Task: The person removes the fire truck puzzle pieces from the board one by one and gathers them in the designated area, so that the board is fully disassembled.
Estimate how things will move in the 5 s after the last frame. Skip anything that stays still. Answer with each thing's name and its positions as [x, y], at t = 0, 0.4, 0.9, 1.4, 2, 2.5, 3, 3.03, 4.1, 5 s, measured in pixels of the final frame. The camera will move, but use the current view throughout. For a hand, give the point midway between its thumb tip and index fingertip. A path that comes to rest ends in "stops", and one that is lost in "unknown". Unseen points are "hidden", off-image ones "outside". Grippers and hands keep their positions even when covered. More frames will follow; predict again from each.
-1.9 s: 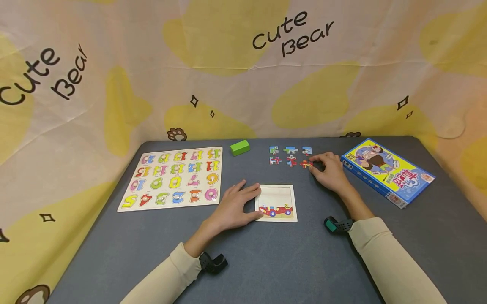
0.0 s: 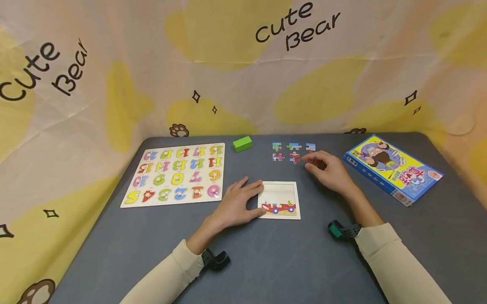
right hand: [302, 162] [282, 182] [268, 204] [268, 204] [268, 205] [269, 204] [268, 204] [269, 204] [267, 206] [265, 209]

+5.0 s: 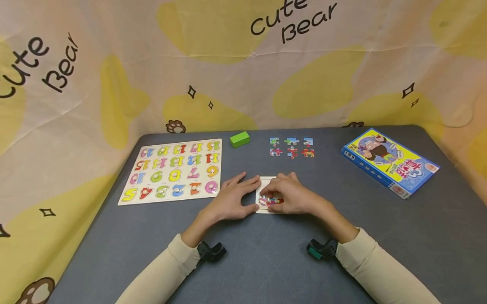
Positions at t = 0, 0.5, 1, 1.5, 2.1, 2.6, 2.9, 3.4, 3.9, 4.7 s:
red and white striped corner jigsaw piece: [264, 201] [269, 192] [280, 175] [278, 167] stops
right hand: [263, 204] [266, 194] [277, 177] [277, 168] [279, 168] [277, 166] [277, 165] [273, 190] [274, 202] [275, 203]

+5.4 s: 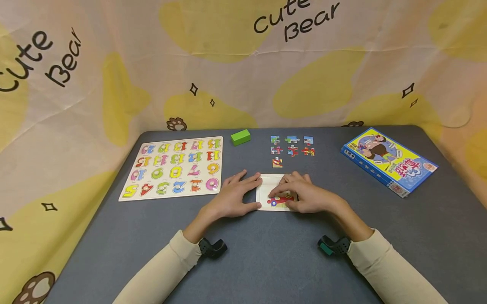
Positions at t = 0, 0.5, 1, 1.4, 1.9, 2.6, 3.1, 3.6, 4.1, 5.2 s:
red edge jigsaw piece with blue wheel: [276, 202] [276, 202] [276, 201] [276, 202] [276, 202] [277, 201] [279, 192] [292, 178] [296, 169] [294, 165]
right hand: [275, 201] [275, 201] [275, 201] [274, 202] [273, 203] [273, 202] [276, 193] [288, 178] [294, 170] [292, 165]

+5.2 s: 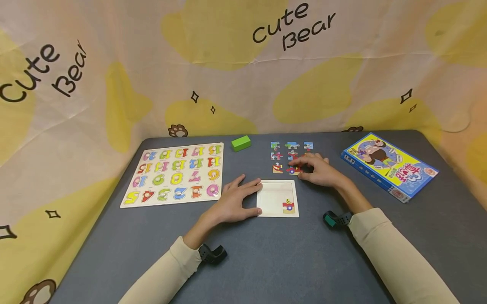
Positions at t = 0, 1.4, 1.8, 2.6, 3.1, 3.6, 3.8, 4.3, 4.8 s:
right hand: [292, 170] [295, 169] [292, 179] [284, 205] [285, 208] [284, 208] [284, 209] [285, 209] [286, 203]

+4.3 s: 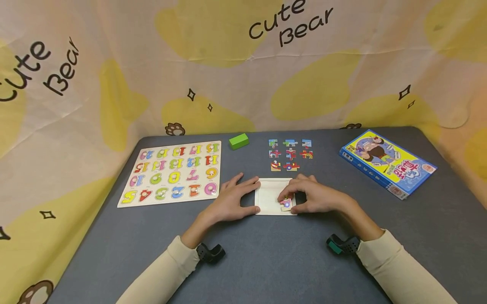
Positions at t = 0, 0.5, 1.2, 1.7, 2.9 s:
corner jigsaw piece with blue wheel: [286, 203] [288, 199] [302, 181] [307, 176] [308, 167]
right hand: [283, 208] [284, 202] [298, 183] [303, 177] [304, 169]

